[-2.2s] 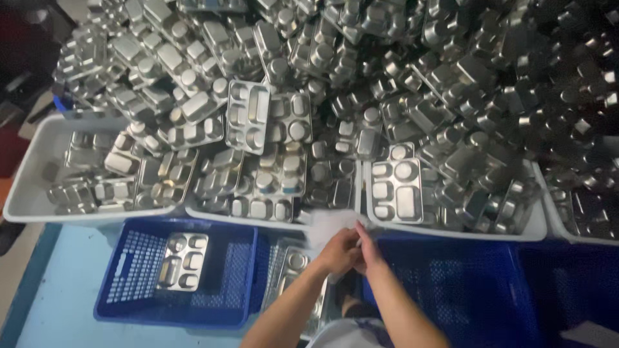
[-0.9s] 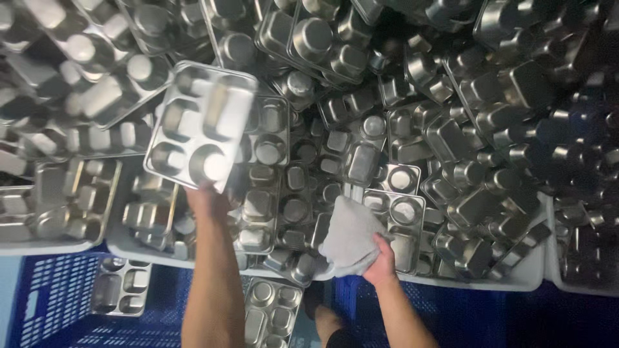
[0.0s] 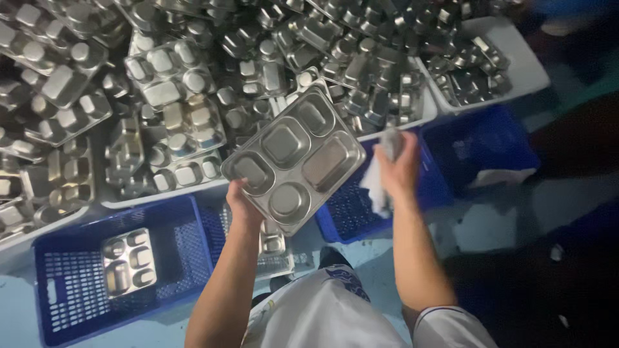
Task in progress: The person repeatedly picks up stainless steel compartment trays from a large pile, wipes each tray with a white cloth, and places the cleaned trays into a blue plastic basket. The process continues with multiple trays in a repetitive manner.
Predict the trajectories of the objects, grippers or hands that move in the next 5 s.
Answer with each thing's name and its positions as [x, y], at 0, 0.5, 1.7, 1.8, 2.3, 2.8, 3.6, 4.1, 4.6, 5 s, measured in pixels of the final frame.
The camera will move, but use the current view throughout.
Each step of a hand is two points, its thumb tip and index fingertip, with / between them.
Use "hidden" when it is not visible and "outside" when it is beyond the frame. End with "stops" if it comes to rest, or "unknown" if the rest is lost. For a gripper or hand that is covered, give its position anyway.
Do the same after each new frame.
white cloth: [381, 174] [416, 137] [353, 188] [357, 161] [370, 142] [345, 187] [392, 152] [333, 238] [325, 247] [319, 208]
steel compartment tray: [293, 158] [382, 136] [372, 110] [353, 106] [359, 138] [365, 110] [334, 171] [292, 208] [260, 205] [260, 205]
left hand: [242, 180]/[253, 165] [349, 163]/[335, 128] [341, 143]/[323, 112] [322, 146]/[307, 118] [322, 153]/[315, 120] [332, 150]/[319, 114] [276, 154]/[265, 147] [283, 239]/[284, 233] [267, 257]/[251, 254] [308, 208]/[305, 199]
right hand: [375, 148]/[396, 135] [372, 155]/[383, 142] [346, 164]/[342, 156] [359, 151]/[357, 143] [354, 131]/[356, 119] [344, 161]/[336, 159] [374, 137]/[371, 126] [322, 215]/[323, 213] [315, 240]/[317, 231] [322, 203]/[318, 200]

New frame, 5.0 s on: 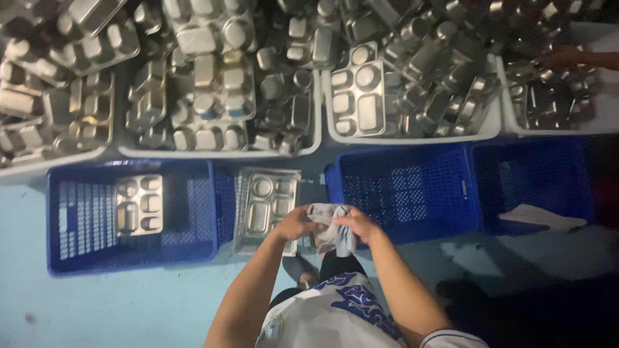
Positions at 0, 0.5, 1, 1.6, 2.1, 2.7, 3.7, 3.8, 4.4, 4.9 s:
white cloth: [331, 227] [348, 148] [366, 149] [322, 143] [348, 127] [361, 142] [369, 154] [372, 149] [350, 146] [367, 161]
steel compartment tray: hidden hidden hidden [301, 39] [330, 84] [322, 123] [332, 140] [330, 140] [325, 146] [342, 134]
left hand: [319, 226]/[319, 211] [359, 174]/[361, 160] [319, 139]/[313, 135] [221, 130]/[198, 132] [259, 117]/[233, 122] [300, 123]/[280, 128] [287, 145]/[294, 155] [286, 145]/[296, 156] [286, 162]/[297, 170] [330, 170]/[319, 174]
right hand: [335, 222]/[332, 215] [360, 164]/[353, 162] [367, 163]/[371, 147] [336, 142]/[331, 140] [362, 121]/[352, 119] [367, 137]/[356, 135] [377, 155]/[369, 154] [377, 156]/[371, 154] [343, 153]/[341, 152] [376, 142]/[364, 142]

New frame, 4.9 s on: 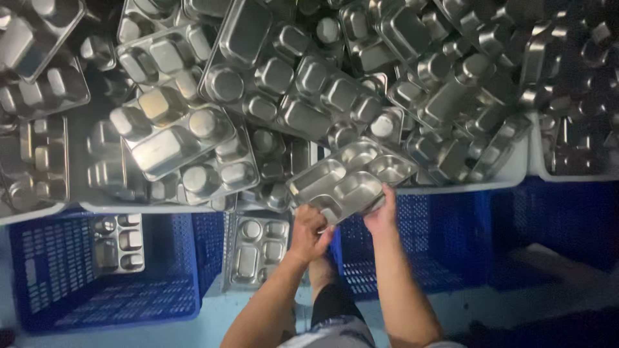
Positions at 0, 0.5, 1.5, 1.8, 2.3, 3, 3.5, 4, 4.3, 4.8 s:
white cloth: [375, 203] [437, 238] [391, 261] [416, 267] [450, 274] [320, 300] [322, 258] [351, 195] [367, 204] [350, 122]
steel compartment tray: [350, 178] [368, 225] [409, 307] [411, 284] [335, 246] [284, 267] [265, 239] stops
steel compartment tray: [329, 102] [329, 102] [329, 102] [329, 102] [329, 102] [329, 102] [329, 102] [340, 97] [336, 98] [369, 80]
left hand: [334, 229]/[321, 230] [288, 259]/[305, 228] outside/[356, 297] [364, 329]/[355, 283] [275, 298]/[300, 276] [257, 293]/[254, 282] [281, 242]/[270, 231] [284, 137]/[294, 143] [282, 136]/[293, 137] [311, 139]/[331, 130]
right hand: [388, 184]/[373, 176] [418, 235]/[420, 214] [390, 285]/[391, 280] [359, 323]/[351, 306] [457, 277]/[455, 254] [315, 292]/[322, 277] [332, 255]/[330, 247] [366, 199]/[362, 190] [381, 207]/[370, 198] [342, 165]/[335, 118]

